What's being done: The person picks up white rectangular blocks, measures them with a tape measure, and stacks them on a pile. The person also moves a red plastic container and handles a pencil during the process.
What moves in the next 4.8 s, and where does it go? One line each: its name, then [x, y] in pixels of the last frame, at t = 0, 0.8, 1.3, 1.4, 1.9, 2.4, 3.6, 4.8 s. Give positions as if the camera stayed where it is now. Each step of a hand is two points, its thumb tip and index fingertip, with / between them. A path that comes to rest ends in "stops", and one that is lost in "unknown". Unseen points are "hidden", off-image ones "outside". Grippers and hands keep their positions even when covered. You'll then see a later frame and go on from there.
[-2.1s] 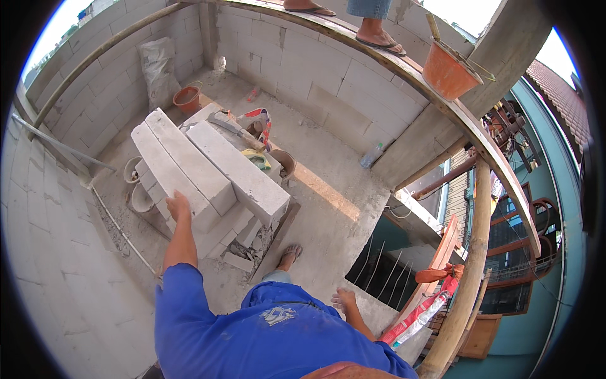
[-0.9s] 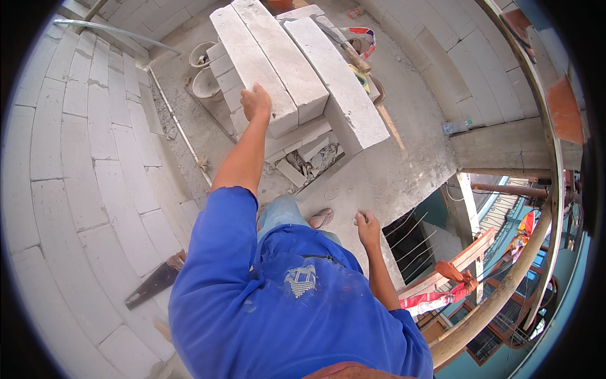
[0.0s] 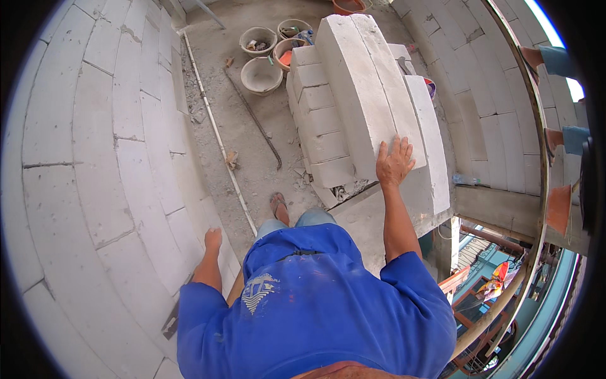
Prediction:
gray and orange tape measure: hidden [390, 62] [390, 62] [390, 62] [390, 62] [390, 62] [419, 48] [341, 155]
left hand: [220, 224]/[220, 227] [251, 129]/[248, 125] [246, 131]/[242, 130] [260, 118]/[257, 116] [376, 70]/[384, 64] [384, 66]/[389, 58] [391, 70]/[394, 66] [419, 73]/[410, 68]
right hand: [384, 145]/[399, 138] [386, 148]/[395, 144] [385, 156]/[393, 150] [385, 156]/[393, 151] [386, 156]/[392, 152] [418, 126]/[423, 123] [409, 51]/[424, 56] [377, 213]/[369, 215]

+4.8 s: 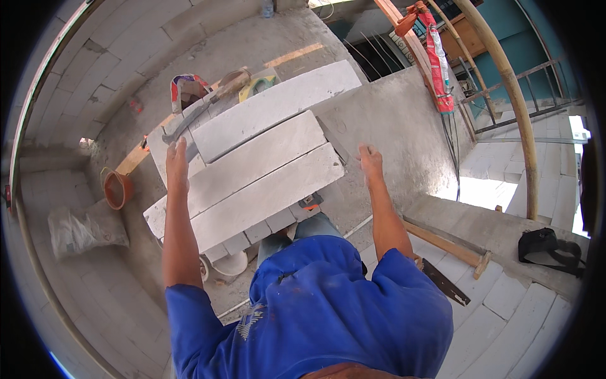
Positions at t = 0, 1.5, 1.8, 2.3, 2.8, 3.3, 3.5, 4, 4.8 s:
white rectangular block: [276, 109] [240, 184] [250, 187] [230, 177] [227, 175] [241, 180] [246, 185] stops
gray and orange tape measure: [310, 201] [310, 201] [310, 201] [302, 198] [296, 190] [325, 242] [310, 269] [221, 269] [217, 286]
left hand: [183, 139]/[177, 143] [144, 233]/[139, 222] [158, 242]/[155, 231] [144, 240]/[145, 235] [142, 241]/[142, 237] [154, 239]/[154, 235] [163, 238]/[163, 229] [190, 284]/[168, 271] [217, 293]/[210, 271]
right hand: [357, 144]/[356, 146] [371, 165]/[350, 153] [360, 186]/[348, 176] [296, 206]/[308, 188] [294, 203]/[289, 191] [323, 239]/[316, 228] [320, 267]/[305, 251] [235, 255]/[210, 258] [248, 267]/[241, 257]

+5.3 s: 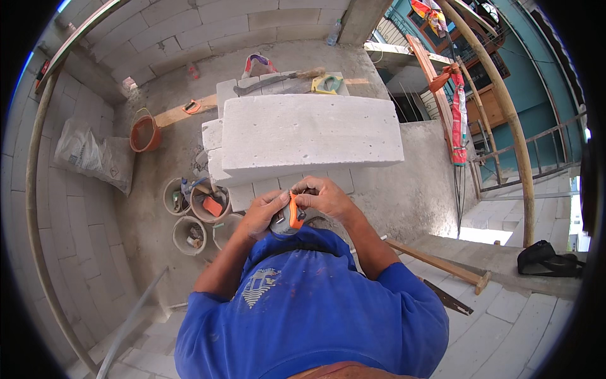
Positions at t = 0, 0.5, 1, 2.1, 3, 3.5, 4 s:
gray and orange tape measure: [287, 217] [275, 221] [245, 230] [200, 128] [202, 118] stops
left hand: [287, 196]/[297, 198] [288, 215]/[285, 208] [258, 217]/[266, 217] [220, 117]/[220, 119] [221, 110]/[227, 110] stops
right hand: [295, 199]/[291, 192] [284, 210]/[287, 203] [328, 162]/[330, 164] [302, 107]/[305, 99] stops

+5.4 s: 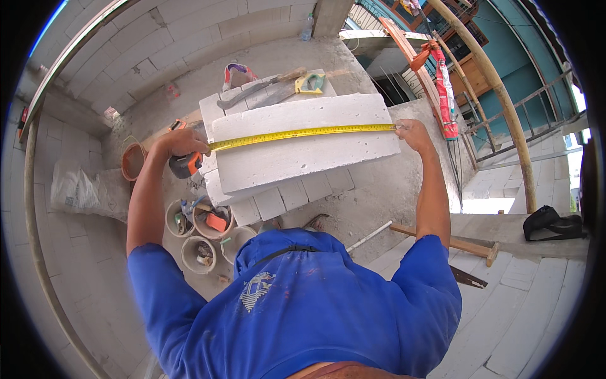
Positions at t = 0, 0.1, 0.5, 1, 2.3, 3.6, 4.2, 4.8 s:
gray and orange tape measure: [186, 164] [186, 165] [190, 167] [191, 167] [187, 148] [193, 145] stops
thin gray pencil: [402, 127] [402, 129] [404, 129] [404, 128] [331, 97] [325, 104] [318, 105] [317, 104]
left hand: [206, 153]/[206, 154] [205, 156]/[206, 156] [208, 155]/[211, 155] [209, 154]/[211, 155] [206, 135]/[209, 136] [210, 133]/[215, 133] stops
right hand: [397, 132]/[395, 125] [397, 132]/[394, 127] [397, 131]/[395, 121] [396, 131]/[394, 125] [324, 103]/[326, 96] [318, 110]/[318, 102] [310, 112]/[312, 103] [309, 110]/[311, 102]

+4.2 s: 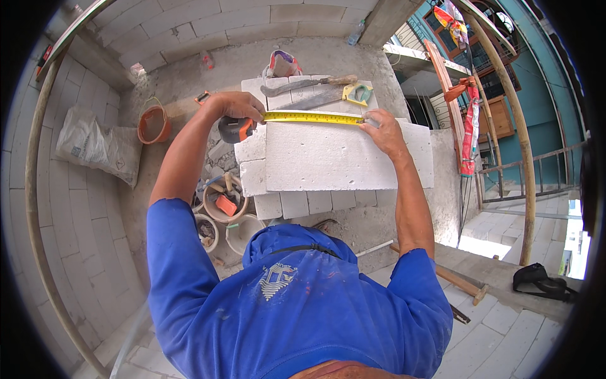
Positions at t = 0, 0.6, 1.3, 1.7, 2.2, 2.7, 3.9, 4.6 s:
gray and orange tape measure: [236, 129] [238, 128] [235, 127] [233, 128] [228, 140] [229, 135] [276, 246] [349, 216]
thin gray pencil: [371, 122] [371, 121] [371, 116] [370, 125] [370, 143] [368, 133] [348, 242] hidden
left hand: [259, 123]/[262, 122] [259, 121]/[261, 124] [259, 121]/[260, 121] [259, 121]/[259, 123] [257, 133]/[257, 133] [256, 128]/[255, 130] [319, 245]/[313, 225] [386, 210]/[381, 197]
right hand: [363, 127]/[365, 118] [362, 125]/[365, 117] [363, 121]/[365, 114] [363, 130]/[366, 121] [362, 148]/[365, 139] [362, 137]/[365, 128] [342, 248]/[342, 234] [359, 236]/[372, 205]

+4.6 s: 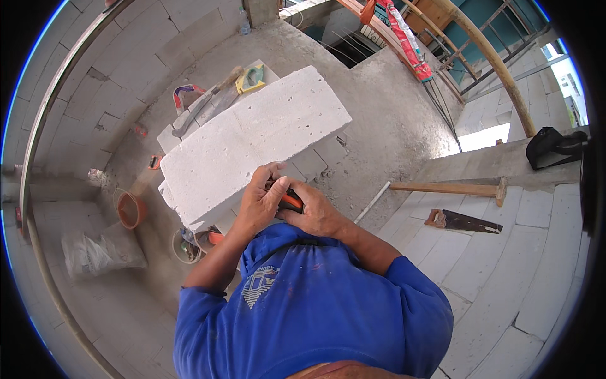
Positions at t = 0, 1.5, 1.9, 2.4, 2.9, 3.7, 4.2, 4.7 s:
gray and orange tape measure: [287, 198] [297, 179] [299, 178] [296, 177] [296, 177] [296, 177] [301, 174] [362, 209]
thin gray pencil: hidden [298, 196] [309, 177] [302, 125] hidden hidden hidden hidden
left hand: [288, 181]/[284, 169] [251, 272]/[245, 273] [222, 244]/[212, 241] [193, 194]/[173, 186] [193, 181]/[175, 175] [180, 177]/[177, 171] [167, 179]/[169, 173] [166, 179]/[171, 176]
right hand: [280, 219]/[281, 181] [294, 204]/[288, 196] [301, 184]/[295, 175] [288, 131]/[283, 122] [342, 84]/[354, 69] [331, 150]/[342, 141] [285, 183]/[299, 164] [357, 201]/[355, 202]

